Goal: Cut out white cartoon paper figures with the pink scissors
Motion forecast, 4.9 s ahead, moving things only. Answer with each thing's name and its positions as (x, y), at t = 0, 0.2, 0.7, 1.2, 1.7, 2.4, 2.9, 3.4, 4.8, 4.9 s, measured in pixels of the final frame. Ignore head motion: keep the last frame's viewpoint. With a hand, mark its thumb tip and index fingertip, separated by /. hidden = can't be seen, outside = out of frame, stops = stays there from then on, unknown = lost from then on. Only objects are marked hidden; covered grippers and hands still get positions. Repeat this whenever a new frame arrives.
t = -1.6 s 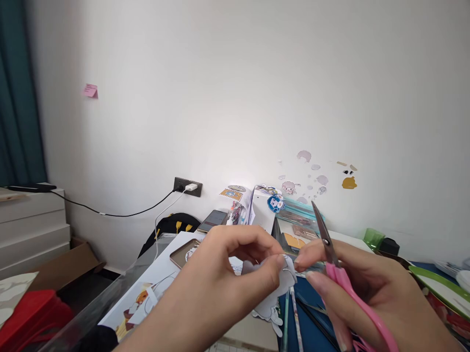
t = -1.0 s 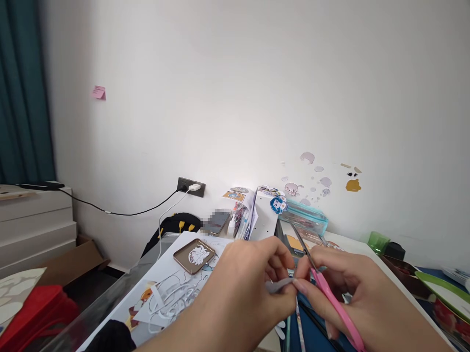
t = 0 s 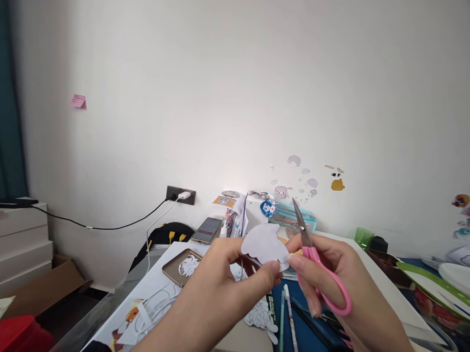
pink-handled scissors: (311, 254) (310, 247) (310, 250) (317, 246) (276, 265) (251, 247) (273, 266) (311, 245) (294, 292) (295, 292)
white scalloped paper figure: (265, 245) (269, 240) (267, 238) (255, 227) (263, 230) (236, 208) (243, 213) (269, 240) (253, 228) (253, 228)
left hand: (277, 258)/(276, 271) (279, 272)/(273, 275) (281, 260)/(275, 270) (270, 240)/(270, 257) (280, 239)/(285, 253) (254, 214)/(255, 222) (260, 223)/(264, 233) (279, 257)/(273, 275) (263, 246)/(246, 267) (263, 247)/(245, 269)
right hand: (283, 249)/(288, 267) (284, 244)/(296, 269) (281, 245)/(291, 266) (289, 257)/(289, 235) (281, 259)/(276, 270) (268, 239)/(246, 249) (267, 294)/(258, 274) (282, 243)/(295, 250) (286, 322)/(275, 307) (287, 320)/(276, 305)

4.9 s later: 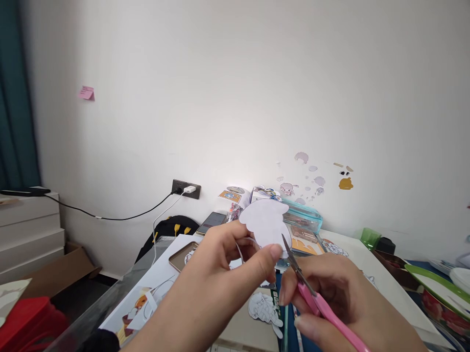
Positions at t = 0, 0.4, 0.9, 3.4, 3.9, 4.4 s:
white scalloped paper figure: (266, 225) (264, 224) (263, 223) (256, 225) (256, 226) (259, 229)
left hand: (277, 245)/(258, 266) (277, 243)/(263, 266) (276, 242)/(258, 266) (284, 245)/(282, 283) (280, 244)/(277, 278) (278, 252)/(269, 279)

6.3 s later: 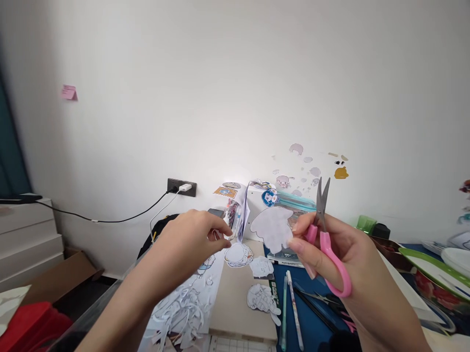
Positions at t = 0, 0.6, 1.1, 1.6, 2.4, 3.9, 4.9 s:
pink-handled scissors: (322, 237) (313, 234) (310, 235) (308, 235) (299, 251) (266, 249) (295, 232)
white scalloped paper figure: (272, 229) (268, 228) (264, 229) (248, 237) (263, 245) (257, 238) (268, 240)
thin white paper strip: (224, 238) (195, 214) (208, 326) stops
left hand: (228, 238)/(230, 248) (208, 215)/(207, 220) (201, 191)/(212, 199) (265, 243)/(263, 232) (285, 237)/(289, 249) (264, 215)/(270, 220) (275, 221)/(276, 227)
right hand: (287, 236)/(296, 245) (282, 235)/(290, 242) (279, 237)/(287, 246) (274, 236)/(278, 240) (287, 246)/(283, 248) (262, 252)/(257, 259) (271, 238)/(284, 235)

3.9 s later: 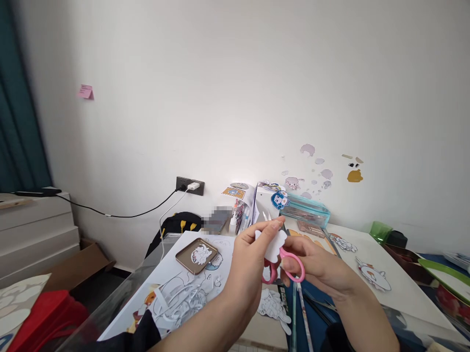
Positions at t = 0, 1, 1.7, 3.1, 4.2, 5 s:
pink-handled scissors: (283, 256) (315, 240) (323, 284) (320, 292) (315, 296) (314, 294)
white scalloped paper figure: (272, 243) (285, 247) (291, 278) (296, 289) (290, 300) (287, 299)
left hand: (280, 220)/(285, 225) (293, 228)/(293, 234) (296, 235)/(291, 249) (297, 245)/(293, 269) (293, 247)/(288, 272) (292, 245)/(288, 269)
right hand: (279, 260)/(273, 266) (288, 246)/(302, 242) (298, 300)/(308, 301) (297, 302)/(299, 306) (274, 314)/(274, 305) (279, 311)/(279, 311)

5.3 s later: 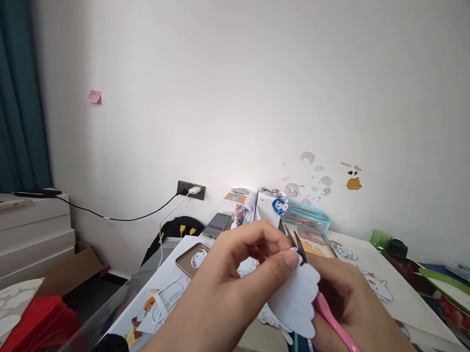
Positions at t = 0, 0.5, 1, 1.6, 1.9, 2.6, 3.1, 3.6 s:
pink-handled scissors: (319, 297) (319, 298) (317, 298) (313, 297) (312, 296) (311, 293) (279, 299) (289, 312)
white scalloped paper figure: (295, 297) (294, 297) (286, 302) (280, 307) (278, 307) (263, 283) (245, 263) (262, 307)
left hand: (297, 250)/(291, 272) (296, 252)/(291, 269) (296, 257)/(289, 277) (291, 259)/(285, 275) (289, 260)/(282, 274) (282, 256)/(275, 265) (257, 265)/(255, 269) (271, 312)/(268, 305)
right hand: (289, 314)/(294, 319) (291, 306)/(296, 318) (296, 318)/(304, 318) (300, 320)/(309, 325) (301, 326)/(306, 332) (297, 314)/(293, 319) (262, 295)/(269, 303) (273, 308)/(281, 322)

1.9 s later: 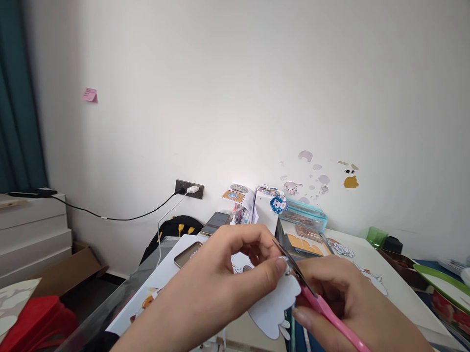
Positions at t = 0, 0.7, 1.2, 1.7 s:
pink-handled scissors: (308, 291) (307, 289) (277, 295) (287, 308)
white scalloped paper figure: (274, 302) (260, 279) (243, 261) (260, 303)
left hand: (284, 257)/(278, 270) (278, 253)/(271, 262) (255, 262)/(253, 267) (268, 308)/(265, 302)
right hand: (297, 320)/(302, 326) (293, 310)/(289, 314) (259, 292)/(266, 299) (270, 305)/(278, 318)

